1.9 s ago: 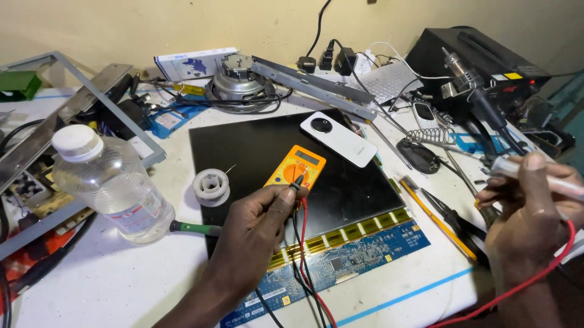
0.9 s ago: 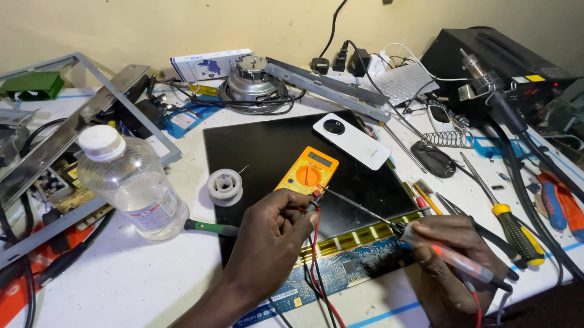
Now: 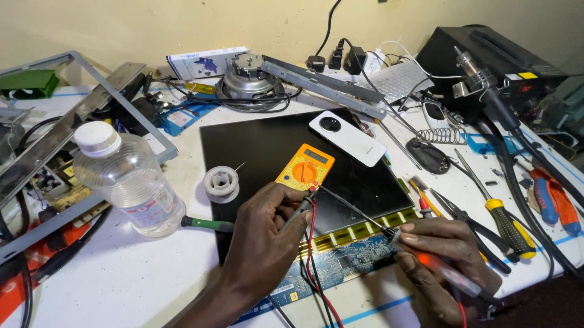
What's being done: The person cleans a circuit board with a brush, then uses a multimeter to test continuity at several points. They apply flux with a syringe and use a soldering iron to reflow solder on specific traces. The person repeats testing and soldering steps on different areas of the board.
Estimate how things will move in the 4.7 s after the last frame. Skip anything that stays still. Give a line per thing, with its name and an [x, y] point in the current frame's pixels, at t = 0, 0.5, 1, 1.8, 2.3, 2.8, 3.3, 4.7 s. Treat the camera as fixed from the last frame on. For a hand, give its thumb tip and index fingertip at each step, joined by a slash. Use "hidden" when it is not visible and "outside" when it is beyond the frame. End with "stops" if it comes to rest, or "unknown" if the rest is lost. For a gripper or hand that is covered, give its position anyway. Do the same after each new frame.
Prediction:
soldering iron with translucent handle: [411, 250] [517, 297] [566, 286] [540, 286] [532, 285] [550, 290] [541, 282] [534, 285]
black multimeter probe: [299, 211] [413, 213] [440, 208] [432, 207] stops
red multimeter probe: [428, 216] [544, 272] outside [563, 263] [560, 263] [577, 267] [569, 262] [558, 260]
left hand: [310, 213]/[310, 208] [421, 220]/[420, 206] [435, 216]/[445, 203] [418, 214]/[436, 205] [421, 213]/[435, 205] [426, 219]/[438, 207] [435, 214]/[438, 210] [434, 213]/[430, 211]
right hand: [404, 251]/[410, 237] [502, 298]/[521, 289] [557, 274]/[571, 271] [531, 279]/[539, 273] [522, 280]/[532, 271] [544, 284]/[554, 279] [534, 276]/[545, 271] [531, 280]/[537, 273]

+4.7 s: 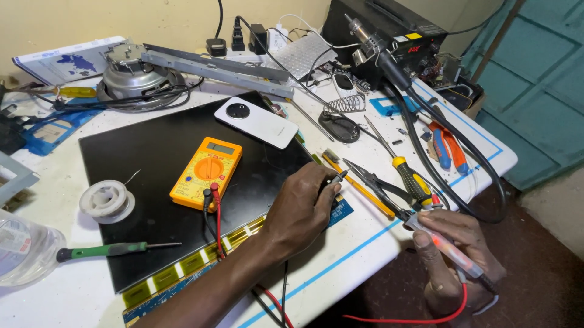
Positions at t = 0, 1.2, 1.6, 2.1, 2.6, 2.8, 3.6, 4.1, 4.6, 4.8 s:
left hand: [338, 184]/[337, 183] [337, 179]/[332, 198] [336, 178]/[323, 202] [335, 178]/[326, 200] [334, 177]/[329, 198] [333, 179]/[329, 197] [329, 174]/[321, 197] [329, 170]/[332, 190] [330, 170]/[345, 190] [330, 171]/[330, 195]
right hand: [420, 228]/[425, 220] [418, 228]/[424, 221] [418, 233]/[425, 221] [416, 219]/[424, 210] [408, 233]/[418, 222] [419, 235]/[429, 226] [409, 223]/[419, 215] [407, 234]/[418, 222] stops

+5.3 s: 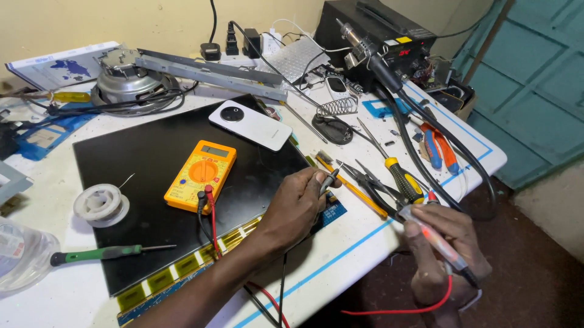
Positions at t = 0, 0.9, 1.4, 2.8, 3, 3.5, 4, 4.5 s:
soldering iron with translucent handle: [416, 221] [420, 236] [427, 226] [433, 143] [414, 122] [403, 95] [387, 110] [379, 112]
black multimeter probe: [328, 181] [333, 180] [334, 181] [324, 175] [302, 199] [225, 245] [240, 232] [224, 224]
red multimeter probe: [433, 201] [434, 209] [443, 203] [432, 131] [435, 141] [433, 91] [417, 119] [391, 168]
left hand: [325, 172]/[330, 193] [332, 175]/[347, 198] [332, 174]/[348, 196] [318, 177]/[341, 186] [295, 204]/[319, 205] [234, 219]/[241, 208] [241, 238]/[244, 204] [244, 224]/[262, 210]
right hand: [411, 218]/[418, 212] [416, 237]/[424, 226] [421, 227]/[433, 219] [430, 131]/[435, 133] [415, 106]/[419, 121] [396, 87]/[410, 91] [387, 98]/[386, 114] [377, 167]/[384, 145]

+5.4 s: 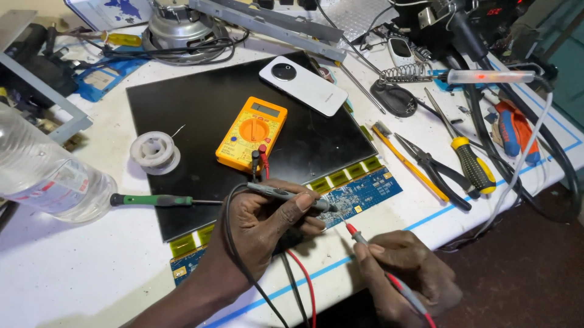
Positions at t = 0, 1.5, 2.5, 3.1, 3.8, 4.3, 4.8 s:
black multimeter probe: [287, 196] [284, 209] stops
red multimeter probe: [383, 269] [379, 227] [378, 230] [381, 232] [377, 232] stops
left hand: [310, 198]/[320, 203] [301, 213]/[306, 211] [304, 215]/[306, 211] stops
right hand: [356, 238]/[368, 255] [354, 220]/[355, 215] [354, 223]/[354, 218] [358, 221]/[358, 216] [353, 222]/[352, 221] stops

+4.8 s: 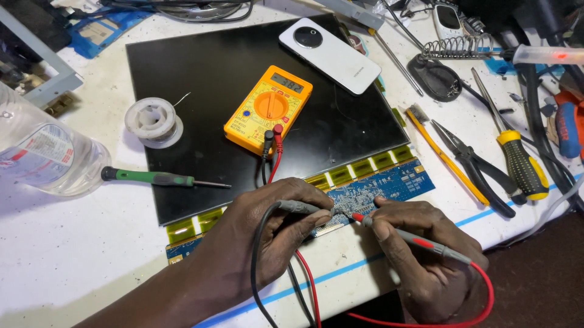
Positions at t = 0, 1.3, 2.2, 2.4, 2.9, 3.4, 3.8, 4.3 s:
soldering iron with translucent handle: [528, 55] [528, 55] [528, 55] [528, 55] outside [508, 203] [476, 208] [466, 206]
red multimeter probe: [411, 239] [414, 237] [466, 227] [551, 150] outside outside [550, 224] [533, 223]
left hand: [328, 217]/[331, 210] [327, 219]/[330, 212] [330, 220]/[332, 216] [330, 223]/[329, 224] [324, 228]/[325, 231] [327, 220]/[328, 226] [325, 217]/[328, 213] [320, 214]/[322, 209]
right hand: [383, 224]/[379, 220] [387, 226]/[383, 220] [441, 215]/[436, 215] [569, 134]/[556, 101] outside [564, 195]/[521, 201] [514, 193]/[491, 201] [500, 189]/[480, 201]

